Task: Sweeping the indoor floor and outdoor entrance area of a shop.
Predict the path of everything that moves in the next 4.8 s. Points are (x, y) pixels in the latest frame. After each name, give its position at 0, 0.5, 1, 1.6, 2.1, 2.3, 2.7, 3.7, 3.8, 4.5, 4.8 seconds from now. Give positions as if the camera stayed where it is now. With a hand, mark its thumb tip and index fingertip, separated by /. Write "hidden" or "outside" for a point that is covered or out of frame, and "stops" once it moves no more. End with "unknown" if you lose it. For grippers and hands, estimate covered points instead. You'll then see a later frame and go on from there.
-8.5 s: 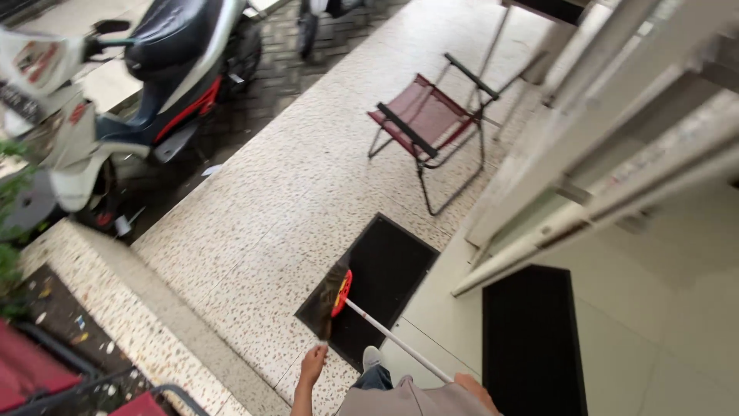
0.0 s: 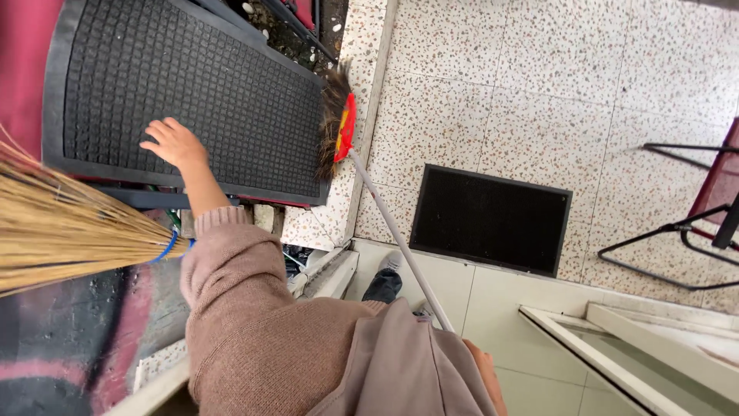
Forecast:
broom with red head and gray handle: hidden (321, 176) (382, 251) (353, 244) (422, 193) (366, 198) (378, 258) (324, 263) (340, 249) (369, 248) (364, 222)
dark gray waffle-textured rubber mat: (194, 102) (239, 169) stops
left hand: (181, 136)/(165, 122) (358, 240)/(357, 243) (371, 325)/(375, 316) (354, 367)/(355, 370) (366, 415)/outside outside (455, 406)/(439, 385) (437, 400)/(412, 384) (447, 413)/(419, 397) outside/(441, 394) (449, 415)/(426, 389)

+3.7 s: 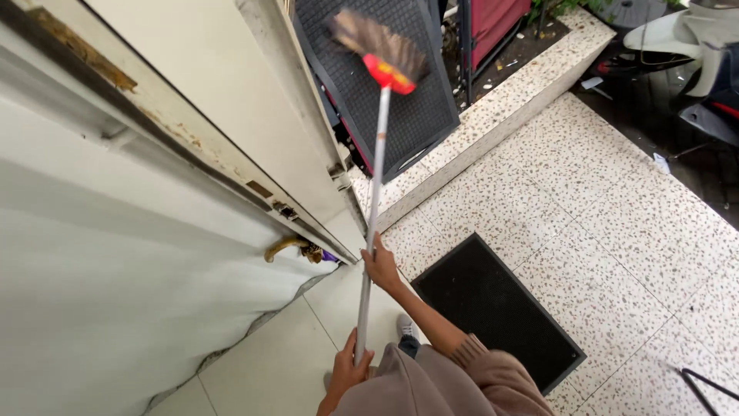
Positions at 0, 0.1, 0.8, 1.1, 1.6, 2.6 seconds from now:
broom with red head and gray handle: (378, 179) (399, 175) (413, 201) (431, 168) (407, 221) (471, 262)
left hand: (371, 351)/(359, 327) (369, 371)/(357, 342) (375, 393)/(370, 366) (373, 366)/(368, 339) (378, 395)/(370, 366) (349, 367)/(354, 367)
right hand: (364, 252)/(378, 231) (372, 263)/(388, 241) (385, 281)/(403, 263) (389, 260)/(406, 242) (384, 289)/(399, 273) (506, 344)/(511, 330)

